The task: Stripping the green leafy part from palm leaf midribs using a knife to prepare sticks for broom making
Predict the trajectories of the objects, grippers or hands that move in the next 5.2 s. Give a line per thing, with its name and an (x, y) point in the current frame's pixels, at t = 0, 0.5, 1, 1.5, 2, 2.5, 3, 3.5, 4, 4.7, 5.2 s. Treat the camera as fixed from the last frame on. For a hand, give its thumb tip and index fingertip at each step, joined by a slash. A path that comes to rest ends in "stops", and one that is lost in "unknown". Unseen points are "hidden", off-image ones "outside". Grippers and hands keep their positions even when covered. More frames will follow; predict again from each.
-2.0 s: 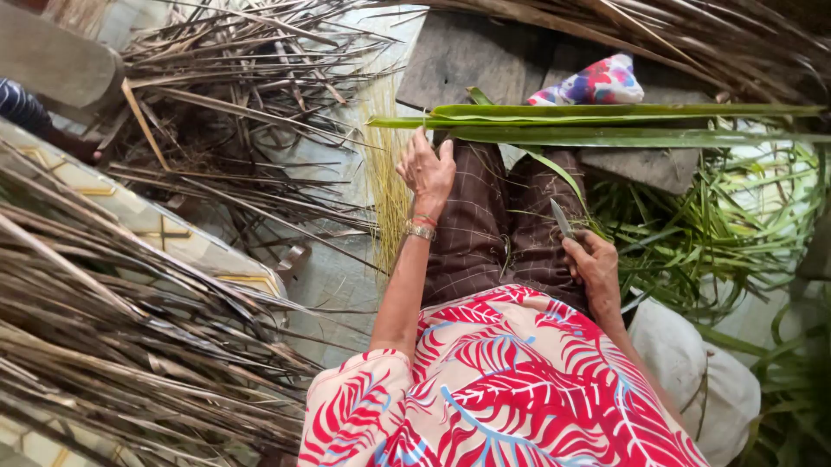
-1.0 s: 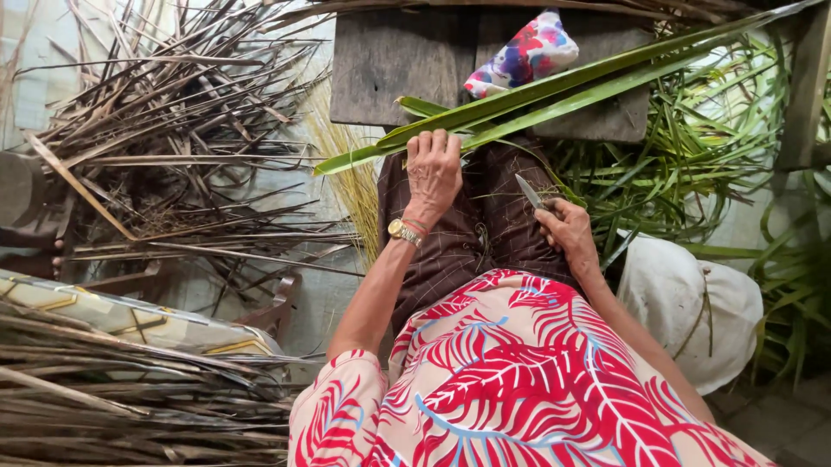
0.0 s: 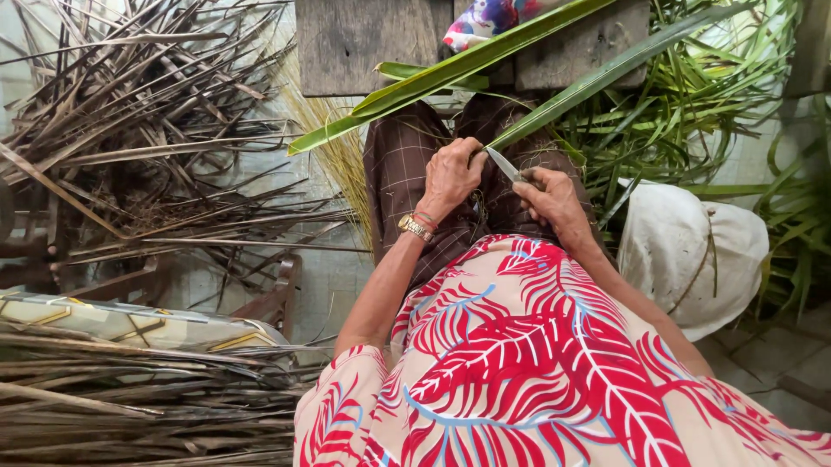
small knife with purple handle: (522, 180) (523, 181) (522, 185) (516, 190) (517, 191) (516, 195) (507, 184) (529, 179) (596, 141) (718, 124) (755, 163)
green palm leaflet with thin midrib: (604, 78) (597, 78) (592, 84) (589, 85) (586, 76) (592, 79) (585, 72) (575, 70) (588, 92) (567, 143) (466, 160)
left hand: (484, 155)/(481, 151) (484, 158)/(483, 153) (482, 159)/(482, 155) (477, 163)/(476, 161) (476, 166)/(473, 164) (475, 170)/(471, 172) (476, 171)/(473, 173) (487, 171)/(487, 169) (485, 187)/(482, 188) (395, 227)/(389, 222) (391, 203)/(394, 196)
right hand: (519, 186)/(518, 179) (519, 186)/(518, 181) (518, 188)/(515, 184) (513, 193)/(510, 192) (515, 196)/(511, 197) (514, 201)/(511, 202) (502, 186)/(504, 181) (513, 176)/(514, 161) (586, 124)/(584, 111) (717, 89)/(725, 85) (720, 132)/(720, 144)

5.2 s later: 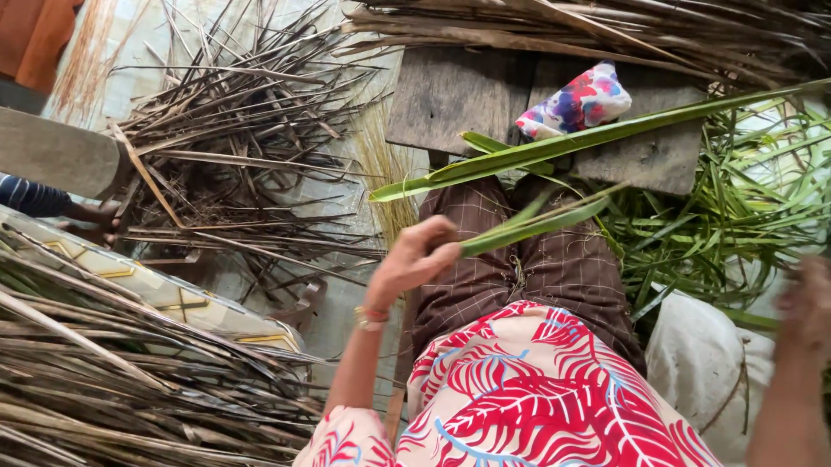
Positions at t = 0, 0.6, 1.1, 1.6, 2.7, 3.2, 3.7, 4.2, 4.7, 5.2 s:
small knife with purple handle: (808, 288) (621, 272) (620, 272) (645, 274) (559, 249) (557, 248) (562, 251) (583, 262) (589, 277) (618, 255)
green palm leaflet with thin midrib: (532, 226) (634, 233) (639, 233) (641, 127) (611, 145) (617, 154) (627, 160) (627, 177) (637, 191) (649, 211)
left hand: (458, 248)/(461, 242) (593, 255)/(592, 253) (596, 255)/(592, 258) (598, 255)/(599, 251) (544, 233)/(552, 235) (546, 230)/(558, 237) (551, 234)/(559, 242) (548, 252)/(553, 259) (557, 261)/(561, 271) (535, 277)/(538, 287)
right hand: (774, 252)/(773, 263) (607, 248)/(606, 251) (597, 250)/(604, 263) (640, 264)/(643, 260) (561, 254)/(558, 231) (555, 249)/(558, 230) (560, 252)/(565, 235) (580, 261)/(583, 240) (586, 255)/(589, 238) (625, 233)/(624, 218)

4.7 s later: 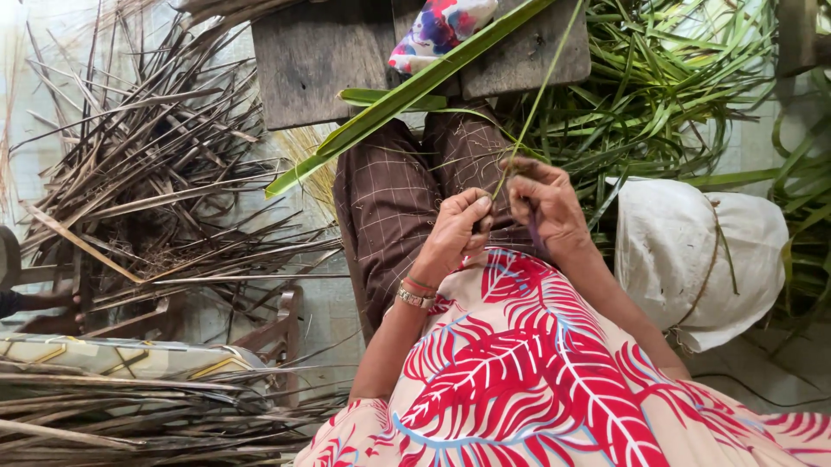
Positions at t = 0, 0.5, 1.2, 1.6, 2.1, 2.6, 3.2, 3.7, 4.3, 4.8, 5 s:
small knife with purple handle: (526, 201) (550, 168) (564, 155) (530, 171) (551, 168) (565, 160) (582, 152) (539, 182) (603, 133) (525, 176) (519, 189)
green palm leaflet with thin midrib: (539, 97) (560, 113) (565, 117) (539, 130) (512, 170) (493, 178) (500, 174) (517, 154) (571, 121) (554, 120) (559, 119)
left hand: (486, 198)/(493, 207) (473, 221)/(479, 230) (442, 240)/(444, 246) (495, 185)/(499, 182) (451, 222)/(455, 227) (417, 235)/(422, 241) (420, 223)/(425, 229) (477, 160)/(479, 162) (470, 198)/(471, 202) (488, 182)/(487, 180) (494, 177)/(494, 176)
right hand: (516, 181)/(513, 162) (548, 144)/(544, 128) (564, 129)/(563, 115) (528, 158)/(528, 145) (552, 147)/(551, 136) (569, 134)/(567, 125) (593, 125)/(590, 119) (527, 164)/(526, 137) (610, 102)/(605, 88) (522, 172)/(521, 153) (513, 183)/(514, 163)

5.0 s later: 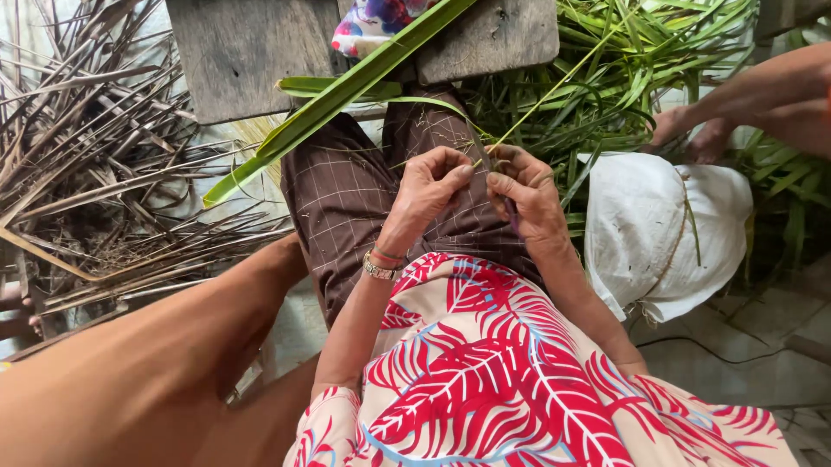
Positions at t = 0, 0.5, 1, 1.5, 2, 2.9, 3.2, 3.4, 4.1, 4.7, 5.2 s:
small knife with purple handle: (497, 182) (484, 189) (491, 185) (511, 175) (528, 159) (516, 170) (532, 161) (537, 160) (516, 174) (540, 167) (511, 179)
green palm leaflet with thin midrib: (539, 104) (541, 108) (545, 105) (542, 112) (530, 135) (515, 147) (483, 179) (469, 185) (466, 188) (450, 193) (447, 205)
left hand: (470, 170)/(470, 168) (475, 175)/(474, 173) (479, 180)/(480, 177) (480, 192)/(480, 190) (462, 207)/(462, 204) (463, 204)/(467, 204) (436, 223)/(440, 225) (414, 228)/(416, 226) (475, 189)/(478, 187) (440, 207)/(443, 205) (457, 204)/(462, 202)
right hand: (490, 175)/(491, 153) (478, 188)/(478, 160) (490, 184)/(489, 167) (512, 164)/(507, 150) (534, 145)/(527, 132) (523, 154)/(512, 139) (542, 143)/(532, 129) (548, 138)/(538, 126) (520, 158)/(513, 142) (540, 144)/(536, 126) (504, 167)/(501, 154)

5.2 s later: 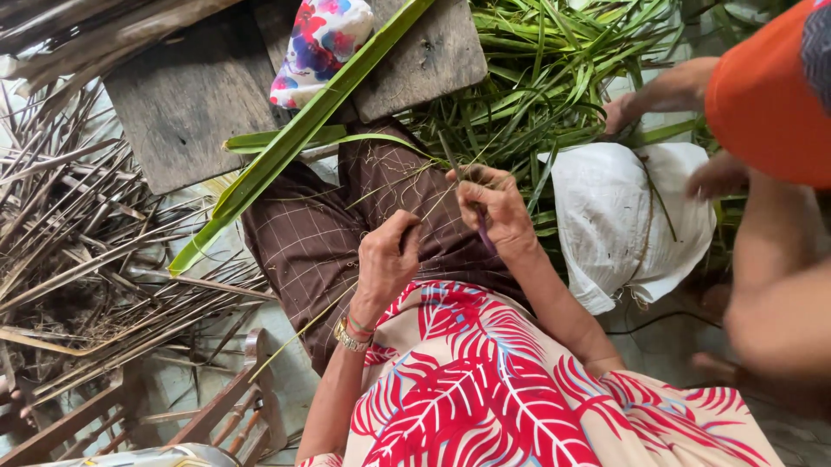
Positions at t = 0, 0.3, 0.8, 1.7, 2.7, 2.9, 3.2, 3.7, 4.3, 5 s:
small knife with purple handle: (467, 195) (478, 177) (488, 160) (549, 140) (486, 173) (493, 170) (457, 208) (494, 175) (466, 214) (507, 178)
green palm leaflet with thin midrib: (409, 231) (411, 230) (416, 229) (416, 211) (435, 216) (435, 214) (436, 204) (425, 223) (426, 217) (434, 229)
left hand: (417, 229)/(421, 227) (407, 239)/(411, 240) (401, 247)/(405, 249) (391, 243)/(394, 246) (426, 225)/(432, 231) (431, 219)/(435, 223) (438, 211)/(441, 209) (426, 225)/(428, 233) (427, 219)/(430, 224) (426, 243)/(428, 242)
right hand: (458, 184)/(454, 172) (470, 164)/(465, 155) (485, 137)/(479, 132) (536, 118)/(536, 106) (483, 163)/(478, 151) (484, 164)/(479, 150) (451, 207)/(448, 191) (491, 159)/(484, 151) (454, 202)/(449, 187) (501, 162)/(494, 151)

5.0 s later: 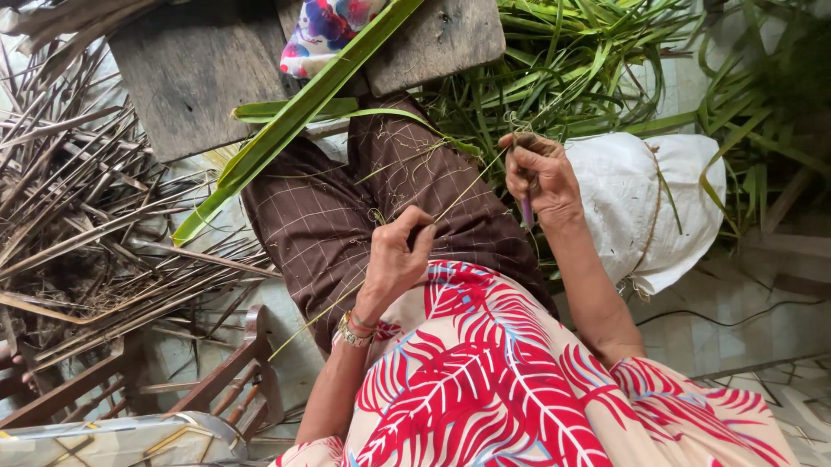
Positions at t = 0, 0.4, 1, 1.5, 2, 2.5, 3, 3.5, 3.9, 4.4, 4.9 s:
small knife with purple handle: (518, 169) (515, 166) (524, 159) (525, 150) (479, 197) (516, 172) (553, 148) (485, 198) (502, 178) (481, 189) (524, 152)
green palm leaflet with thin midrib: (441, 217) (439, 220) (451, 214) (457, 199) (466, 188) (471, 201) (464, 207) (464, 201) (462, 206) (464, 192) (466, 183)
left hand: (433, 230)/(436, 229) (427, 239)/(428, 239) (419, 250)/(423, 252) (441, 228)/(442, 224) (457, 196)/(466, 205) (450, 217)/(457, 226) (435, 229)/(438, 238) (443, 214)/(452, 223) (441, 221)/(446, 229) (445, 204)/(450, 211) (445, 206)/(447, 202)
right hand: (513, 152)/(506, 140) (511, 152)/(505, 140) (522, 146)/(518, 134) (519, 140)/(514, 128) (480, 200)/(482, 180) (518, 173)/(518, 154) (555, 133)/(550, 114) (485, 204)/(484, 178) (500, 176)/(501, 157) (481, 183)/(480, 163) (518, 141)/(514, 124)

